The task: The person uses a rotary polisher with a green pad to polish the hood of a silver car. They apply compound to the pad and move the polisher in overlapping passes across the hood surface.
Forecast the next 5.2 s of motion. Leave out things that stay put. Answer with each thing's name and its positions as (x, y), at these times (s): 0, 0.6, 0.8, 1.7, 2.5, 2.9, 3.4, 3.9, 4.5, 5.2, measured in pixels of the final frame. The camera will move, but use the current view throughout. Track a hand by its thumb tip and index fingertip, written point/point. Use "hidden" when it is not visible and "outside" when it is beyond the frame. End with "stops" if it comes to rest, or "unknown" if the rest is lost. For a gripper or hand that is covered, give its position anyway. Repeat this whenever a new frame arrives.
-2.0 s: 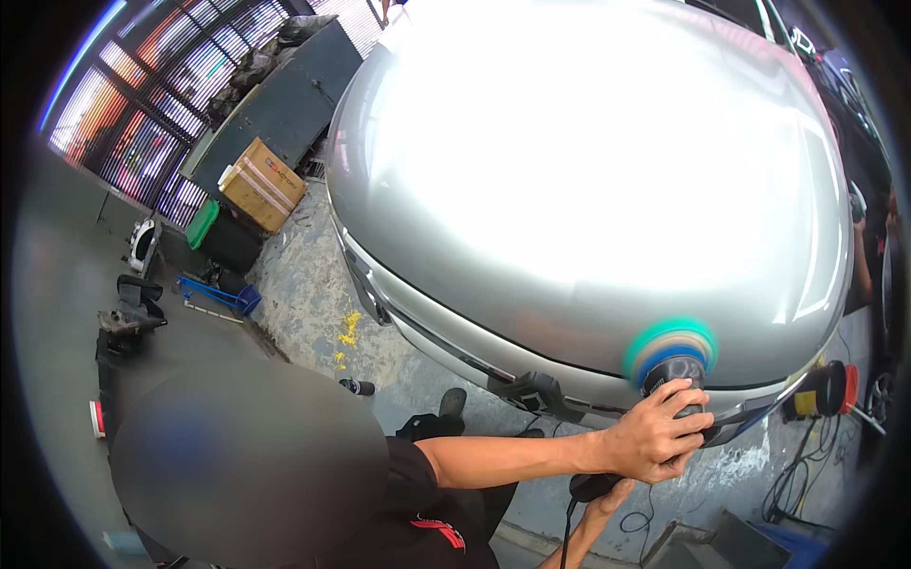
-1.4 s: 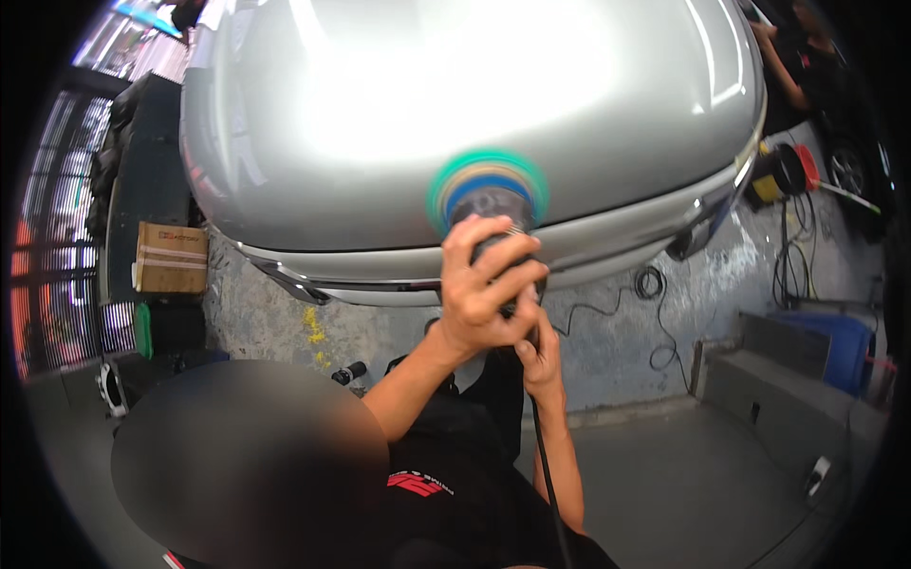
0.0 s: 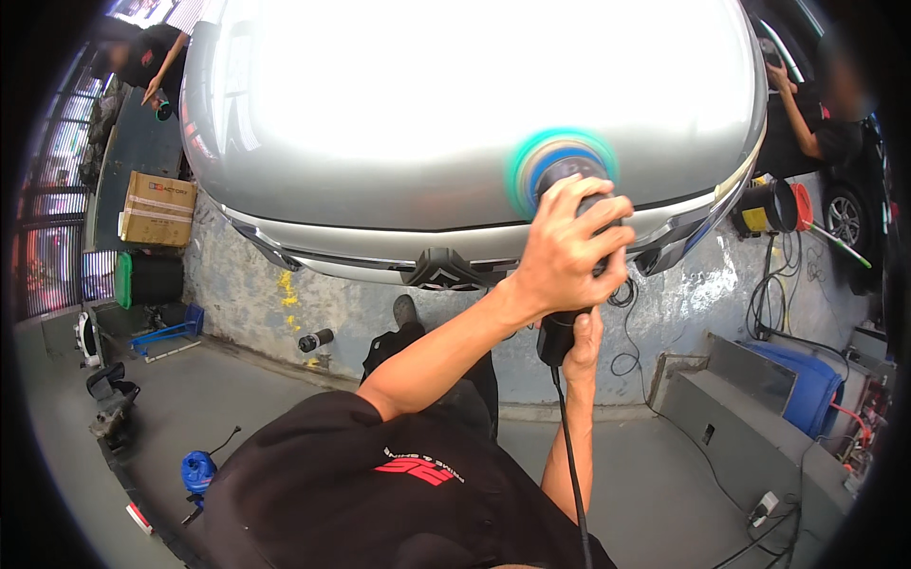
black rotary polisher with green pad: (569, 242) (544, 196) (518, 168) (494, 198) (515, 105) (486, 203) (506, 83) (499, 60) (561, 84) (649, 99)
left hand: (612, 248)/(623, 240) (583, 110)/(584, 113) (547, 74)/(557, 78) (544, 127)/(549, 129) (547, 3)/(552, 11) (543, 125)/(545, 123) outside outside outside (676, 19)/(670, 29)
right hand: (586, 316)/(565, 286) (588, 215)/(551, 238) (564, 178)/(530, 216) (533, 246)/(493, 259) (550, 106)/(509, 160) (521, 246)/(486, 258) (534, 74)/(498, 136) (514, 71)/(519, 84) (573, 97)/(582, 80) (671, 112)/(649, 111)

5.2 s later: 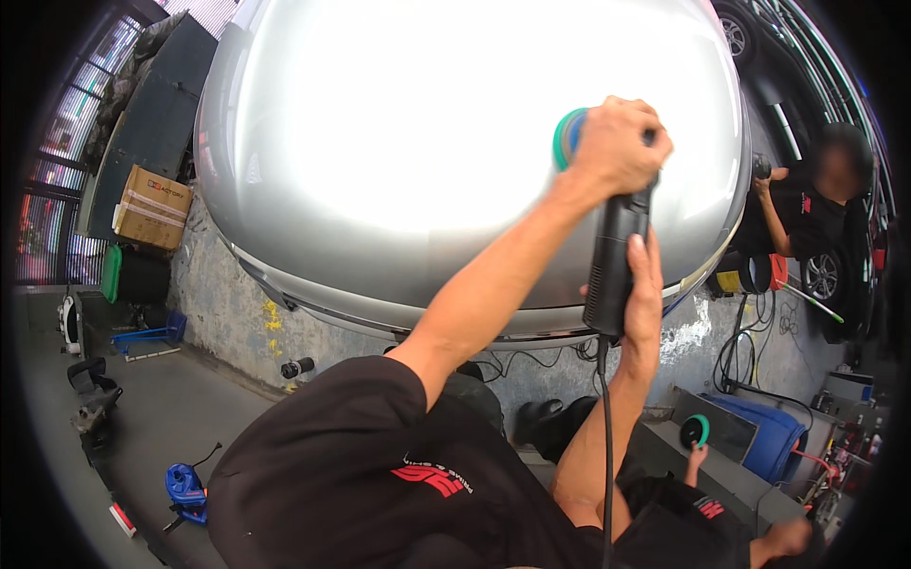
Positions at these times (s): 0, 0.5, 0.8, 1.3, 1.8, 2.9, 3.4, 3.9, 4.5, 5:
black rotary polisher with green pad: (622, 213) (539, 195) (537, 187) (622, 171) (620, 166) (632, 170) (637, 173) (671, 212) (547, 147) (604, 146)
left hand: (663, 136)/(656, 142) (564, 93)/(569, 105) (559, 83)/(566, 96) (676, 93)/(663, 107) (659, 75)/(655, 97) (675, 78)/(672, 104) (676, 79)/(674, 104) (712, 126)/(712, 148) (562, 35)/(575, 66) (627, 48)/(634, 77)
right hand: (637, 232)/(621, 221) (546, 204)/(554, 185) (546, 199)/(551, 186) (640, 176)/(619, 183) (641, 171)/(622, 180) (650, 177)/(657, 172) (633, 183)/(670, 160) (664, 223)/(700, 195) (541, 178)/(581, 131) (603, 173)/(639, 138)

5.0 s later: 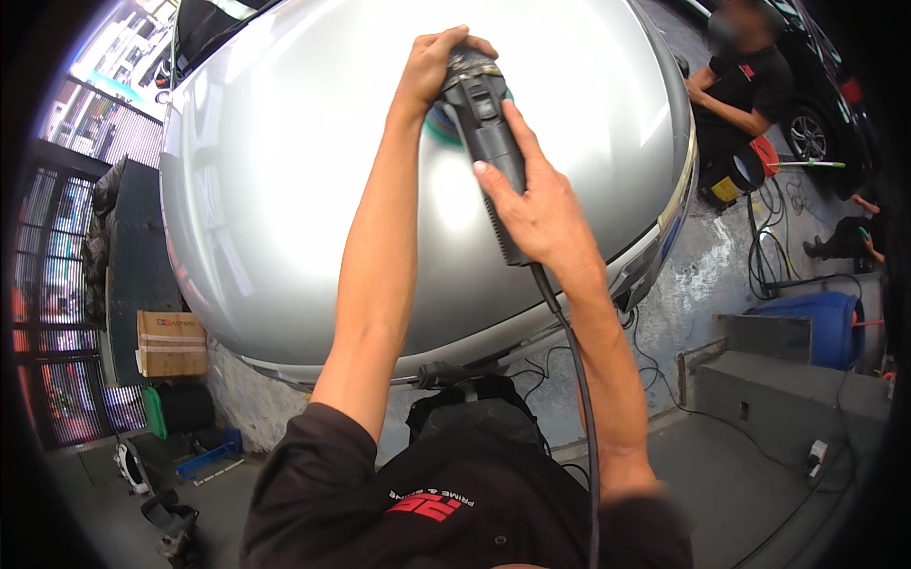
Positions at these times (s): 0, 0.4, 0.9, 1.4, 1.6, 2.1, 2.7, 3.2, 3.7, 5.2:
black rotary polisher with green pad: (487, 137) (580, 188) (425, 237) (590, 268) (575, 288) (404, 331) (266, 378) (210, 367) (223, 341) (295, 406)
left hand: (464, 30)/(489, 51) (587, 69)/(599, 96) (390, 129)/(425, 152) (630, 170)/(632, 195) (626, 200)/(627, 222) (395, 253)/(417, 273) (233, 348)/(248, 354) (183, 349)/(199, 345) (181, 290)/(197, 292) (353, 461)/(377, 462)
right hand: (484, 167)/(513, 110) (568, 214)/(600, 157) (427, 303)/(453, 227) (587, 311)/(619, 264) (579, 333)/(611, 288) (424, 383)/(433, 335) (308, 418)/(284, 392) (242, 402)/(218, 370) (229, 368)/(234, 323) (299, 437)/(293, 400)

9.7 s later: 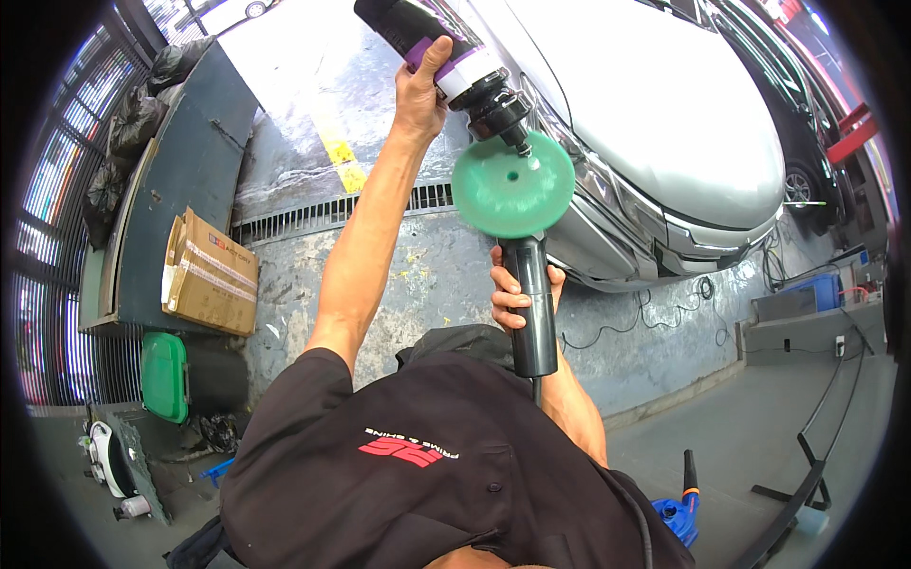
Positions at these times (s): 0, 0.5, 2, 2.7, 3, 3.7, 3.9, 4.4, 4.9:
black rotary polisher with green pad: (524, 256) (533, 257) (531, 258) (532, 258) (532, 295) (505, 309) (506, 294) (610, 188) (725, 190)
black compound bottle with purple label: (441, 54) (421, 56) (400, 83) (383, 224) (406, 375) (415, 391) (414, 393) hidden hidden
left hand: (441, 42)/(448, 38) (424, 45)/(428, 37) (393, 71)/(403, 61) (376, 207)/(385, 215) (408, 366)/(401, 380) (424, 390)/(407, 394) (415, 379)/(398, 385) (522, 333)/(577, 332) (632, 226)/(672, 258)
right hand: (559, 269)/(497, 249) (567, 272)/(508, 247) (567, 272)/(506, 250) (562, 267)/(509, 257) (553, 295)/(519, 304) (521, 307)/(499, 322) (530, 297)/(499, 303) (621, 215)/(598, 175) (728, 210)/(720, 174)

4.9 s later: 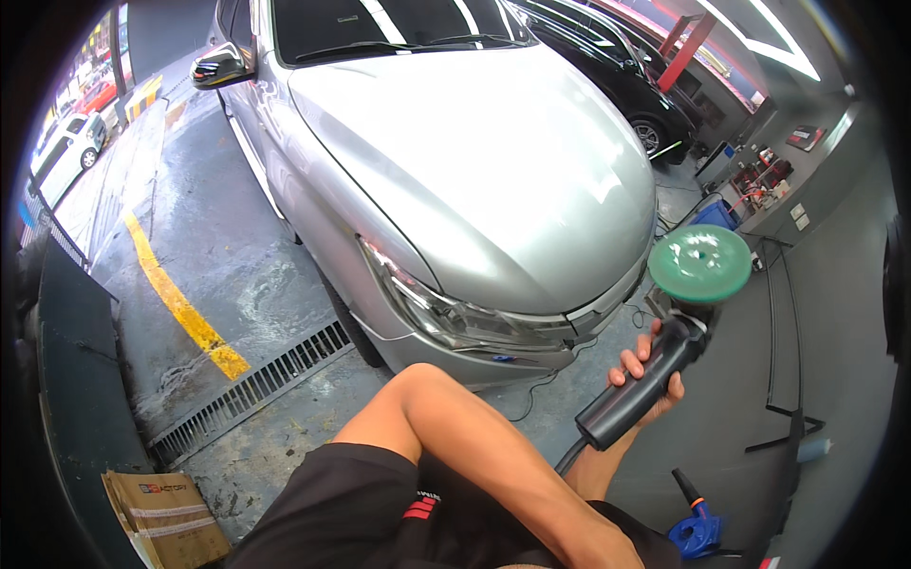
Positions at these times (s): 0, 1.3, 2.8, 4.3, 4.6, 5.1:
black rotary polisher with green pad: (669, 349) (530, 51) (571, 122) (587, 149) (588, 150) (567, 145)
left hand: outside (447, 220)/(446, 213) (439, 201)/(439, 188) (597, 115)/(586, 108) (590, 115)/(586, 112) (543, 101)/(543, 100)
right hand: (679, 380)/(657, 322) (521, 42)/(531, 48) (564, 117)/(572, 121) (595, 121)/(573, 128) (603, 129)/(580, 139) (587, 153)/(570, 142)

